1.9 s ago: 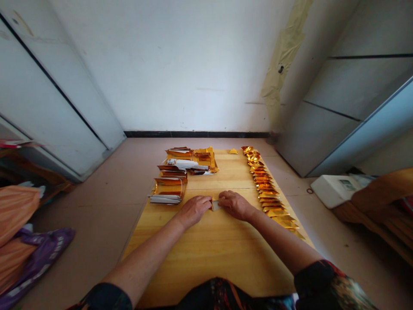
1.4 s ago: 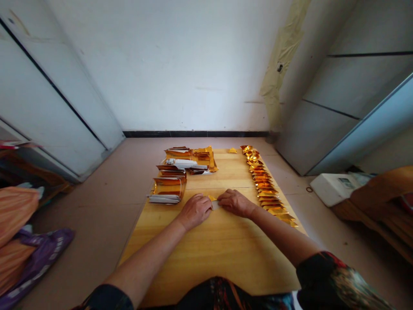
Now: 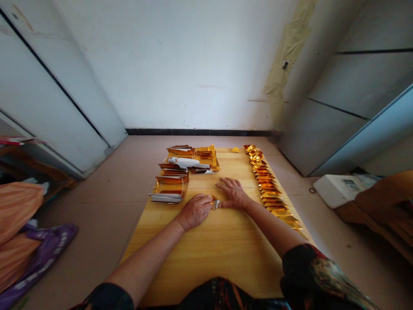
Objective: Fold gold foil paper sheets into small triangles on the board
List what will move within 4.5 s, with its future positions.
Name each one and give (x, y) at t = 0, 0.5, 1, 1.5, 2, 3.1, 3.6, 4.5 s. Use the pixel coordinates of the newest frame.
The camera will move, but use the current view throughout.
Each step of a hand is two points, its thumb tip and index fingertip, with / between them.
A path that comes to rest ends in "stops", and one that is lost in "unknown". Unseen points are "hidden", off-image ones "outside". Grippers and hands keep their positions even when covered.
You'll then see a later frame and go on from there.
right hand: (219, 205)/(217, 185) (215, 209)/(213, 197) (220, 201)/(219, 200) (218, 196)/(219, 195) (218, 197)/(224, 192) (219, 200)/(220, 202) stops

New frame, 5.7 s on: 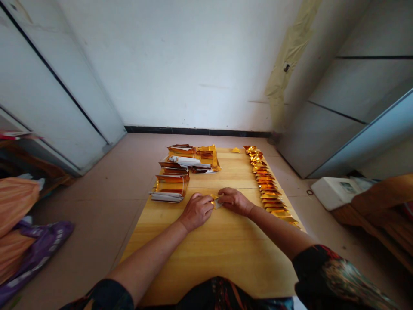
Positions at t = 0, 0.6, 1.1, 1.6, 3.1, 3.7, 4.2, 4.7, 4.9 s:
right hand: (222, 202)/(218, 204) (221, 202)/(220, 204) (219, 201)/(218, 201) (216, 200)/(216, 201) (217, 202)/(218, 204) (215, 209)/(215, 204) (216, 207)/(215, 205) stops

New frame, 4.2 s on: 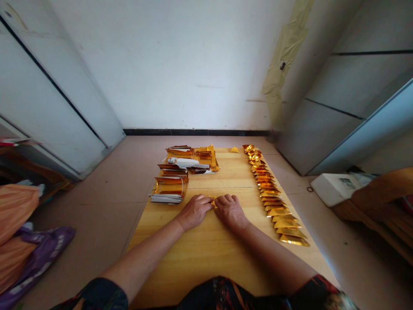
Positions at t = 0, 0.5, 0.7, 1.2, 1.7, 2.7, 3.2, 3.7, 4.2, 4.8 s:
left hand: (208, 208)/(216, 208) (208, 205)/(213, 204) (208, 205)/(212, 206) (208, 206)/(211, 209) (210, 206)/(212, 207) (210, 206)/(215, 206) (214, 202)/(218, 200) (212, 198)/(218, 192) stops
right hand: (216, 207)/(215, 205) (216, 205)/(217, 205) (216, 204)/(217, 205) (217, 208)/(217, 209) (215, 209)/(215, 210) (219, 206)/(219, 209) (221, 203)/(222, 206) (225, 200)/(225, 203) (224, 197)/(226, 200) (225, 197)/(226, 199)

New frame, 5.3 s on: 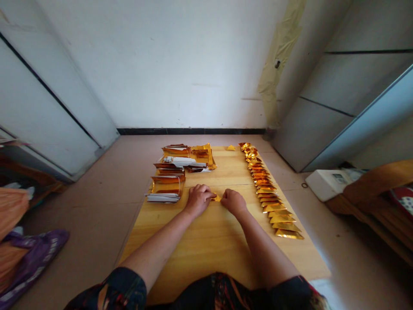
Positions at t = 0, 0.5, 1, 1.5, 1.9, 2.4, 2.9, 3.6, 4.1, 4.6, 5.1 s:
right hand: (225, 199)/(223, 199) (222, 201)/(223, 200) (217, 199)/(221, 195) (230, 201)/(228, 197) (217, 196)/(215, 197) (212, 197)/(215, 196) (218, 199)/(216, 196) (226, 197)/(222, 195) (223, 197)/(219, 194) stops

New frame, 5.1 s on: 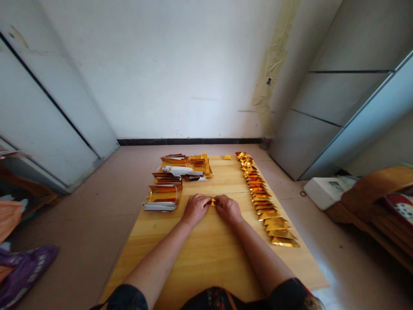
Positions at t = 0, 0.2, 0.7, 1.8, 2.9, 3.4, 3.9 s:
right hand: (218, 204)/(214, 201) (218, 205)/(213, 200) (217, 202)/(212, 199) (214, 202)/(215, 195) (213, 200)/(212, 193) stops

